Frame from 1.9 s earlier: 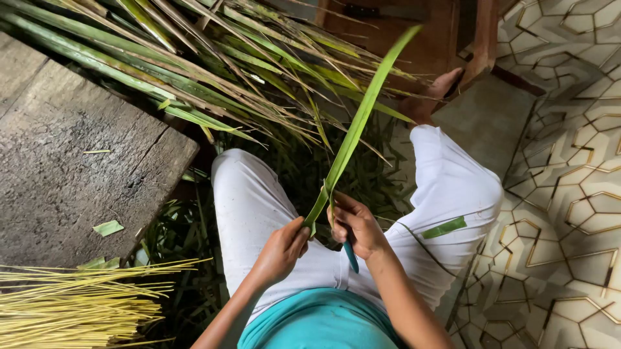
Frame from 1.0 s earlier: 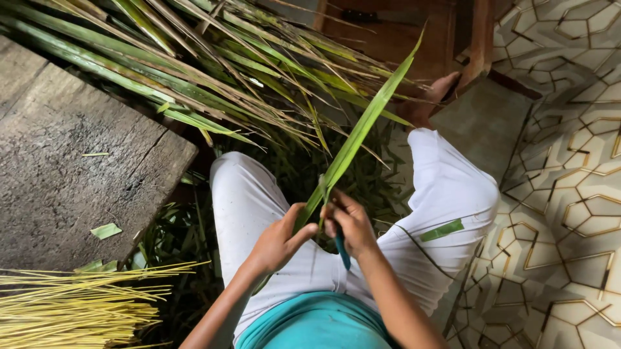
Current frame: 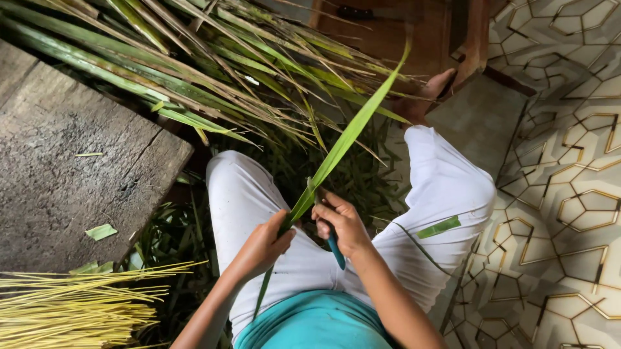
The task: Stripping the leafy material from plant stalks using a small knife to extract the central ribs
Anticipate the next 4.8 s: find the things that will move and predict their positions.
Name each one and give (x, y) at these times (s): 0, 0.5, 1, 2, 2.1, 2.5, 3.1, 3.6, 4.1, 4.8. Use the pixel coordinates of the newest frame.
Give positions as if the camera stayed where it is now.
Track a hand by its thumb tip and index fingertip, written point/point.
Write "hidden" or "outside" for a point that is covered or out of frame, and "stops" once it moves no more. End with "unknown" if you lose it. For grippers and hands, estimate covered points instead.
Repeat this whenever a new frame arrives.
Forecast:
small knife with blue handle: (327, 228) (323, 232) (334, 219) (335, 219) (332, 222) (348, 209) (350, 212) (341, 224) (343, 224) (320, 237)
palm leaflet with yellow central rib: (323, 174) (318, 183) (317, 192) (318, 198) (315, 198) (314, 199) (284, 184) (285, 195) (287, 196) (303, 209)
left hand: (297, 236)/(293, 234) (301, 226)/(299, 211) (288, 244)/(288, 224) (309, 226)/(314, 192) (312, 217)/(311, 194) (287, 227)/(295, 230) (267, 204)/(277, 178) (299, 205)/(290, 175) (287, 198)/(286, 196) (303, 206)/(305, 219)
right hand: (318, 207)/(315, 189) (314, 208)/(311, 194) (329, 195)/(329, 181) (331, 196)/(333, 177) (326, 201)/(327, 180) (347, 182)/(347, 162) (347, 188)/(343, 184) (346, 197)/(346, 184) (341, 202)/(342, 182) (305, 223)/(306, 231)

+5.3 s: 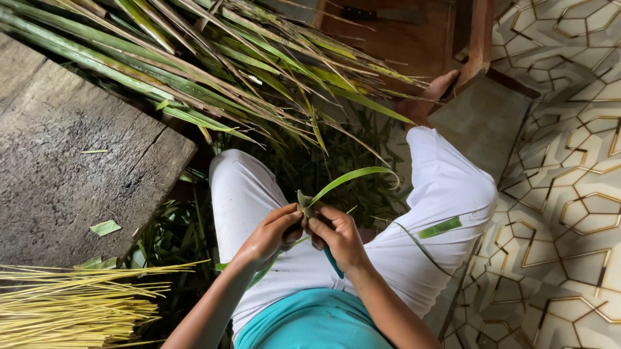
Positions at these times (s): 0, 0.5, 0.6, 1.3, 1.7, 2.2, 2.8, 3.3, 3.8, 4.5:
small knife with blue handle: (321, 238) (351, 216) (341, 232) (348, 227) (325, 235) (344, 222) (346, 222) (346, 219) (385, 199) (357, 215)
palm leaflet with yellow central rib: (304, 208) (294, 224) (299, 217) (300, 204) (317, 204) (310, 215) (301, 200) (307, 208) (282, 213) (297, 218)
left hand: (300, 213)/(302, 223) (293, 222)/(297, 229) (297, 213)/(302, 220) (290, 214)/(293, 213) (310, 208)/(307, 218) (303, 220)/(307, 231) (295, 208)/(298, 212) (301, 217)/(305, 209) (274, 226)/(277, 221) (293, 230)/(295, 235)
right hand: (308, 219)/(305, 221) (346, 192)/(342, 172) (333, 206)/(327, 183) (345, 199)/(341, 181) (312, 218)/(312, 219) (342, 197)/(332, 182) (332, 198)/(328, 204) (341, 198)/(334, 175) (387, 174)/(385, 155) (352, 188)/(345, 168)

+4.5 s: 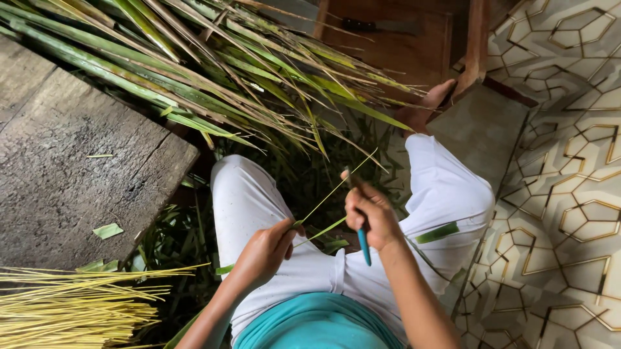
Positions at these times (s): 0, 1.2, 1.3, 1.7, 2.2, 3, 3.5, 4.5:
small knife with blue handle: (358, 220) (372, 210) (372, 210) (393, 197) (333, 248) (331, 246) (335, 243) (337, 244)
palm leaflet with yellow central rib: (299, 223) (293, 226) (293, 226) (277, 224) (296, 218) (330, 202) (330, 201) (327, 197)
left hand: (294, 235)/(296, 239) (289, 232)/(288, 215) (289, 231)/(288, 216) (274, 229)/(271, 215) (305, 219)/(303, 198) (312, 222)/(311, 222) (309, 219)/(313, 231) (302, 220)/(308, 222)
right hand: (353, 193)/(346, 173) (371, 182)/(368, 158) (369, 184)/(366, 161) (389, 175)/(391, 151) (326, 222)/(323, 193) (318, 223)/(315, 218) (319, 222)/(318, 229) (327, 219)/(320, 199)

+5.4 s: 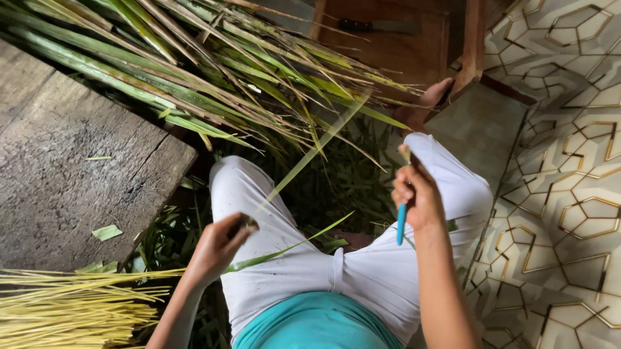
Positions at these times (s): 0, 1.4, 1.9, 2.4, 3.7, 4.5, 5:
small knife with blue handle: (404, 200) (369, 213) (377, 207) (345, 231) (356, 216) (363, 210) (342, 231)
palm leaflet with yellow central rib: (272, 197) (315, 190) (324, 192) (323, 189) (332, 195) (333, 197) (327, 192)
left hand: (255, 232)/(256, 226) (283, 220)/(286, 204) (303, 211)/(302, 201) (311, 210)/(317, 207) (305, 231)/(312, 226) (292, 242)/(296, 235) (317, 212)/(323, 214)
right hand: (407, 168)/(406, 147) (368, 182)/(369, 187) (379, 175)/(377, 178) (331, 203)/(334, 212) (348, 189)/(340, 173) (363, 182)/(354, 163) (336, 202)/(328, 183)

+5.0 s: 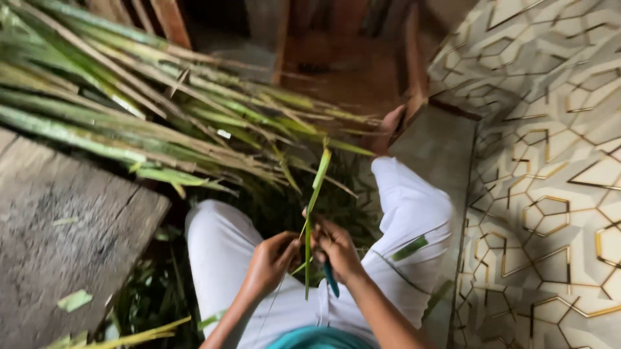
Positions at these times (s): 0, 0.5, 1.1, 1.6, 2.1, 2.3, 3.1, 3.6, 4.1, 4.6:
small knife with blue handle: (324, 260) (333, 259) (329, 253) (326, 231) (329, 220) (332, 227) (326, 240) (333, 233) (333, 234) (324, 250)
palm leaflet with yellow central rib: (306, 223) (304, 227) (302, 231) (295, 227) (295, 236) (283, 234) (294, 224) (305, 231) (293, 229) (297, 226)
left hand: (297, 244)/(304, 245) (290, 256)/(290, 247) (295, 248)/(302, 241) (287, 249)/(294, 242) (285, 254)/(288, 244) (277, 250)/(278, 242) (290, 237)/(295, 233) (295, 251)/(298, 246) (283, 250)/(284, 245) (288, 246)/(291, 239)
right hand: (316, 231)/(306, 214) (319, 227)/(307, 211) (318, 224)/(310, 207) (314, 206)/(312, 182) (326, 185)/(323, 179) (327, 196)/(319, 188) (311, 219)/(314, 188) (322, 210)/(317, 186) (328, 206)/(319, 192) (314, 224)/(305, 207)

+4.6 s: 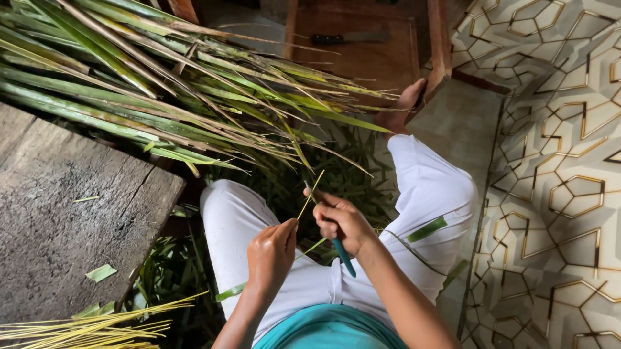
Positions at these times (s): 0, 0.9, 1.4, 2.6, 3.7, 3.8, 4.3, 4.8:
small knife with blue handle: (331, 233) (332, 238) (338, 239) (335, 248) (336, 247) (351, 223) (326, 263) (372, 217)
palm leaflet with yellow central rib: (303, 209) (303, 211) (298, 215) (308, 205) (303, 222) (302, 225) (302, 217) (238, 257)
left hand: (294, 229)/(296, 223) (295, 231)/(301, 227) (288, 235)/(288, 229) (286, 245)/(290, 238) (278, 254)/(281, 237) (275, 257)/(277, 244) (296, 231)/(302, 225) (246, 257)/(256, 250)
right hand: (320, 207)/(311, 189) (319, 211)/(309, 193) (324, 212)/(314, 189) (321, 219)/(311, 203) (325, 219)/(314, 200) (345, 196)/(335, 180) (313, 241)/(303, 222) (372, 185)/(366, 160)

